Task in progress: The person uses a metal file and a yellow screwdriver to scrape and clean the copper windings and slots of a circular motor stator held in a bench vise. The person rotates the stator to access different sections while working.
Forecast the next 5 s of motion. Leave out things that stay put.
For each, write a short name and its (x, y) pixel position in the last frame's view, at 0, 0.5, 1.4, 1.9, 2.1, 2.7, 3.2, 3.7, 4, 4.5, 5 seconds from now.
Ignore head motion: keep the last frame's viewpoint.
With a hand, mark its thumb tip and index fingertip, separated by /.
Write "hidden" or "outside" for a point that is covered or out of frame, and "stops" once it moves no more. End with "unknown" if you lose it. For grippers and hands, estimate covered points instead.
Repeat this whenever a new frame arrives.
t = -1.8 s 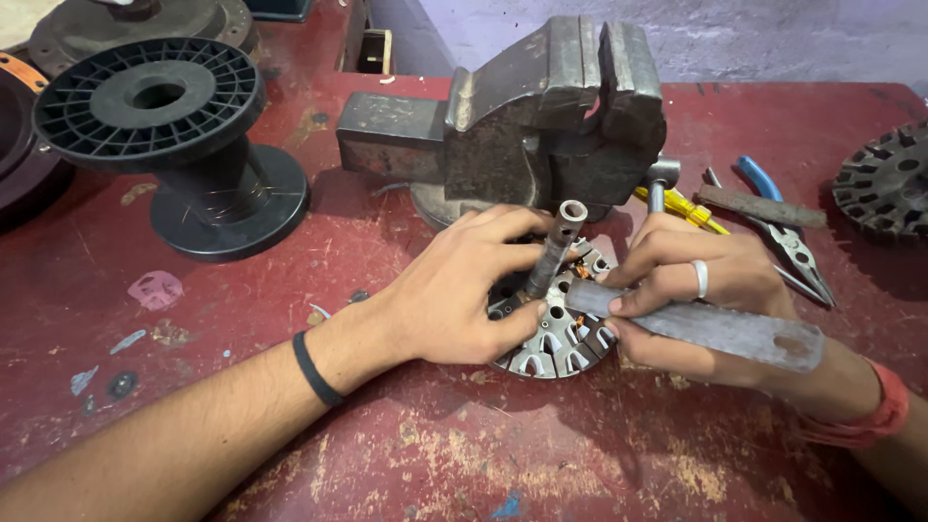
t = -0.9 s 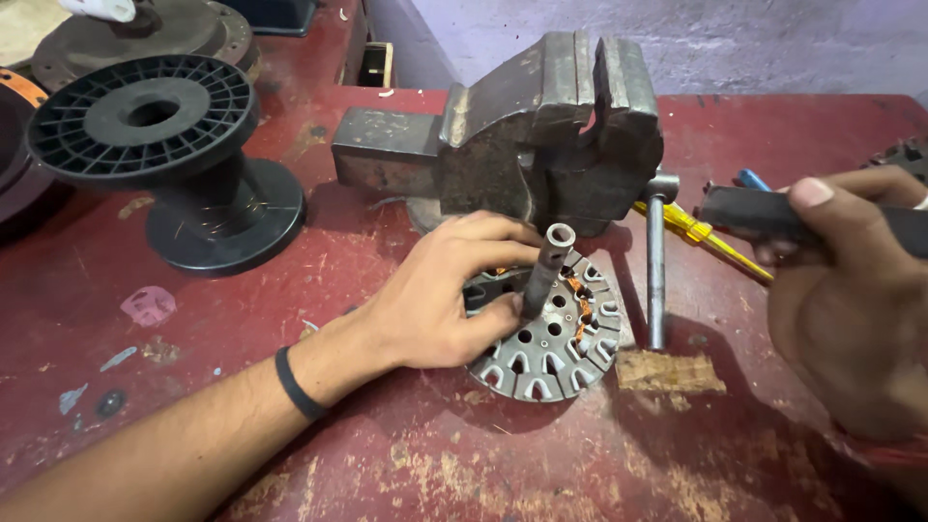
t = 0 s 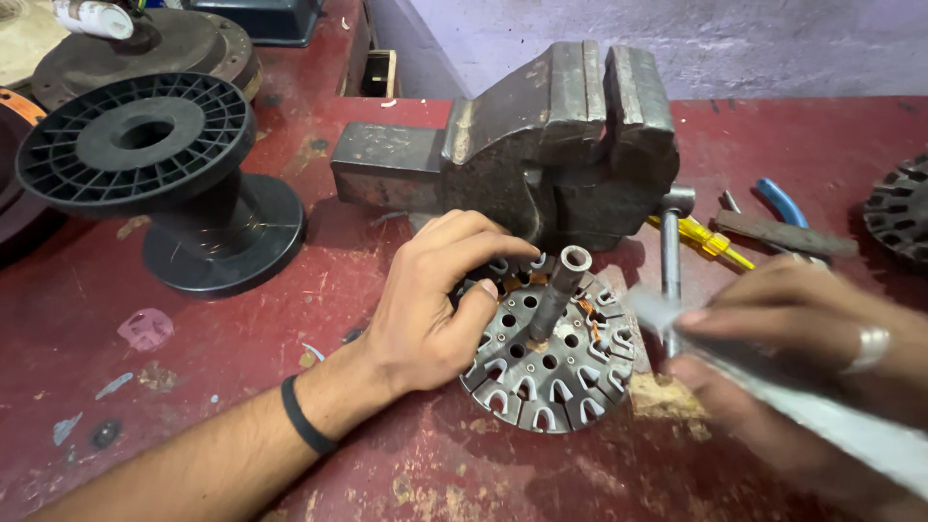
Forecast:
flat metal file blade: (790, 394) (669, 410) (663, 435) (678, 442) (664, 431) (664, 436) (647, 425) (664, 434) (668, 432) (669, 417) (676, 419)
left hand: (482, 293)/(520, 255) (522, 359)/(540, 303) (509, 359)/(544, 305) (506, 359)/(543, 307) (510, 359)/(549, 303) (509, 360)/(548, 304) (509, 357)/(550, 304) (515, 366)/(546, 305) (550, 428)/(544, 283) (555, 421)/(544, 293) (554, 420)/(552, 288)
right hand: (683, 367)/(696, 328) (593, 406)/(593, 364) (584, 416)/(578, 380) (589, 412)/(581, 385) (583, 410)/(578, 377) (584, 412)/(577, 381) (576, 405)/(574, 375) (589, 408)/(576, 376) (593, 414)/(578, 377) (594, 403)/(579, 368) (592, 401)/(576, 368)

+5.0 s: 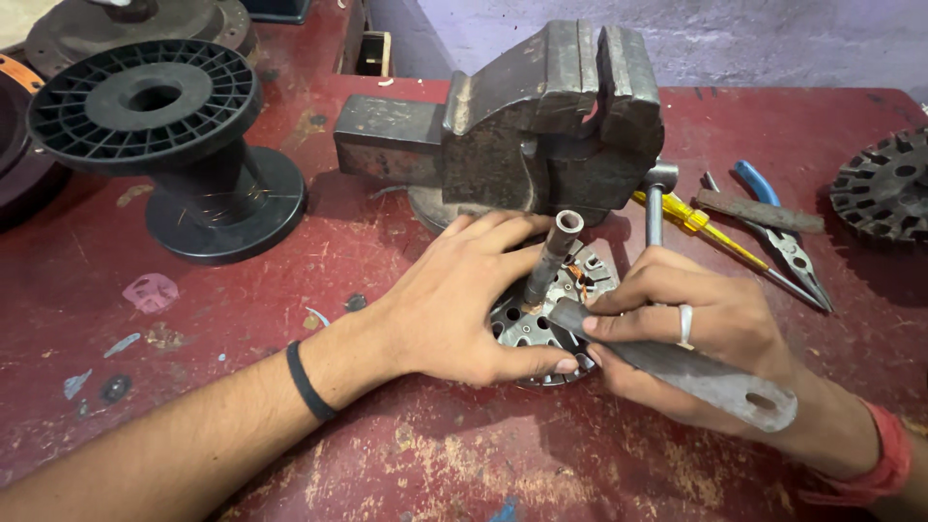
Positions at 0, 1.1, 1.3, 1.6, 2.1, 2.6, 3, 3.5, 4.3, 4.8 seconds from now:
flat metal file blade: (671, 364) (663, 339) (676, 347) (744, 325) (769, 273) (736, 288) (704, 345) (674, 354) (655, 363) (669, 359)
left hand: (561, 369)/(559, 250) (556, 377)/(556, 265) (555, 376)/(564, 266) (550, 373)/(564, 267) (552, 369)/(561, 255) (542, 363)/(568, 258) (554, 379)/(568, 237) (562, 372)/(561, 243) stops
right hand: (594, 353)/(581, 321) (606, 353)/(589, 317) (608, 360)/(592, 325) (642, 306)/(635, 294) (718, 259)/(718, 244) (650, 300)/(656, 260) (623, 354)/(627, 319) (601, 354)/(599, 319) (586, 357)/(587, 328) (598, 359)/(598, 331)

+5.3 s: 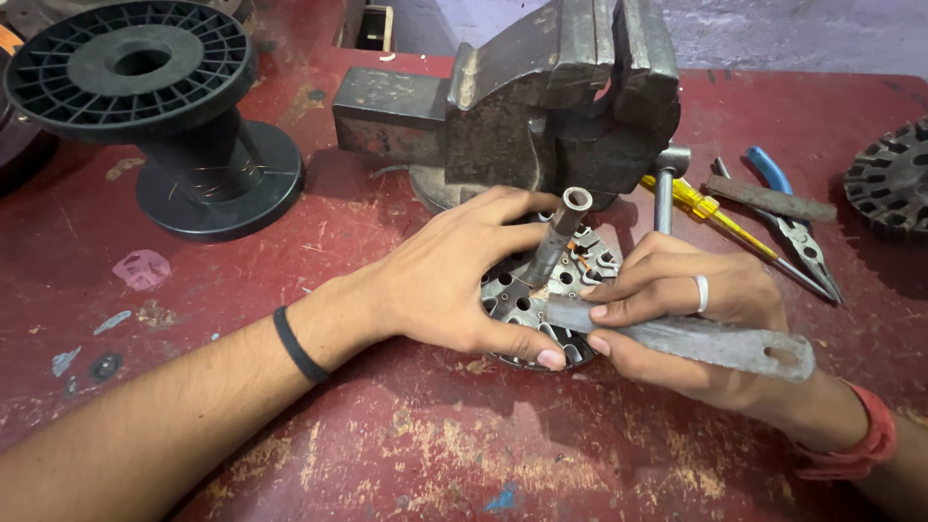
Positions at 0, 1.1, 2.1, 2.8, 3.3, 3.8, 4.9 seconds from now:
flat metal file blade: (679, 336) (676, 320) (667, 323) (698, 334) (694, 324) (683, 322) (680, 311)
left hand: (546, 370)/(552, 239) (549, 369)/(553, 245) (547, 369)/(555, 239) (545, 363)/(562, 206) (487, 221)/(467, 209) (525, 237)/(504, 212) (527, 229)/(531, 201)
right hand: (597, 347)/(601, 320) (608, 340)/(596, 309) (602, 345)/(596, 315) (614, 343)/(616, 312) (617, 332)/(627, 304) (616, 335)/(623, 308) (610, 332)/(601, 309)

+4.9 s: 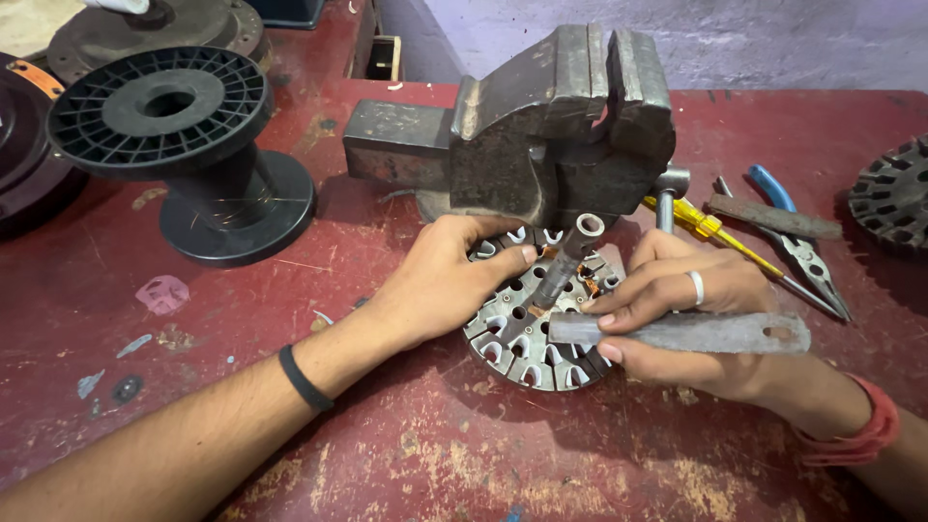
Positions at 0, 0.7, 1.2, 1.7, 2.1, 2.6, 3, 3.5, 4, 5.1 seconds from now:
flat metal file blade: (679, 332) (673, 336) (666, 346) (820, 258) (810, 186) (819, 189) (783, 211) (752, 262) (669, 349) (645, 353)
right hand: (610, 353)/(600, 330) (611, 358)/(599, 332) (591, 356)/(598, 334) (783, 212)/(759, 240) (749, 234)/(740, 164) outside/(733, 168) (784, 214)/(744, 192) (741, 266)/(735, 250) (684, 378)/(612, 345) (626, 388)/(581, 330)

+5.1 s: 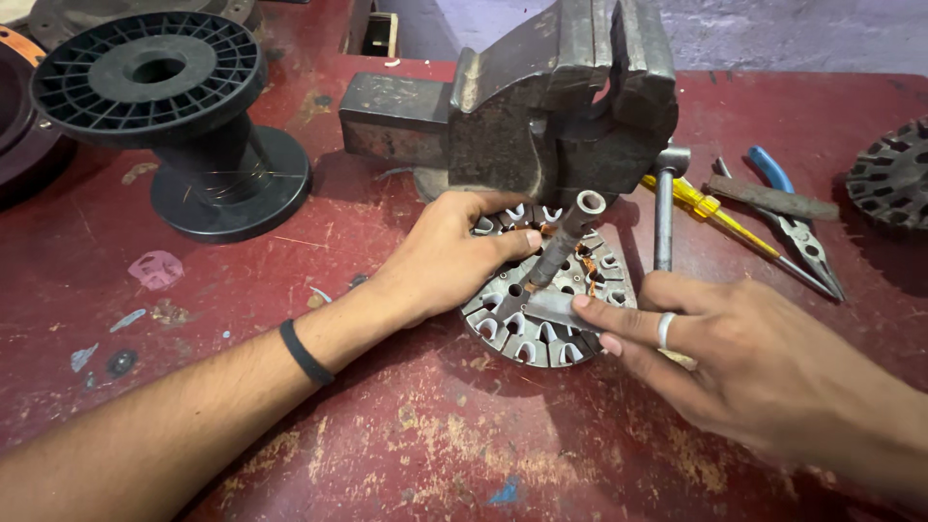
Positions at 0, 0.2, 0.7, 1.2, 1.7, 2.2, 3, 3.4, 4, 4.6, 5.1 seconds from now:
flat metal file blade: (645, 331) (655, 330) (665, 322) (644, 322) (662, 319) (655, 335) (648, 348) (658, 343) (651, 339) (640, 337) (650, 339)
right hand: (625, 366)/(581, 308) (630, 363)/(590, 312) (624, 362)/(577, 309) (611, 349)/(571, 304) (670, 344)/(596, 308) (624, 365)/(577, 305) (617, 365)/(576, 312) (611, 360)/(576, 314) (603, 362)/(566, 310) (603, 351)/(568, 303) (600, 351)/(565, 308)

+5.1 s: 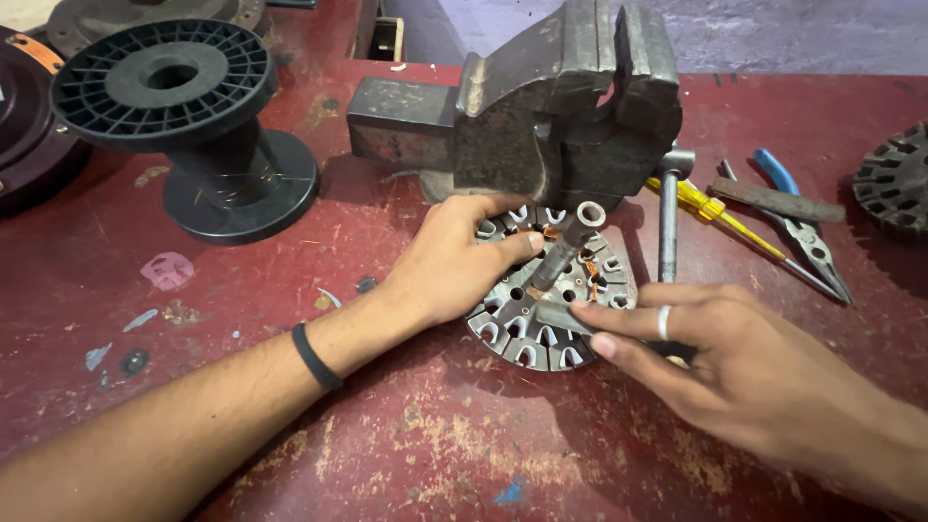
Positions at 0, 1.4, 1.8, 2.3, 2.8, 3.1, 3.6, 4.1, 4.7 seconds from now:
flat metal file blade: (652, 342) (663, 331) (652, 329) (669, 327) (665, 327) (652, 327) (651, 345) (636, 358) (656, 357)
right hand: (602, 354)/(568, 311) (614, 357)/(577, 306) (610, 351)/(574, 300) (620, 352)/(576, 305) (618, 350)/(580, 300) (600, 343)/(556, 295) (613, 365)/(568, 309) (595, 362)/(561, 305) (611, 368)/(578, 318)

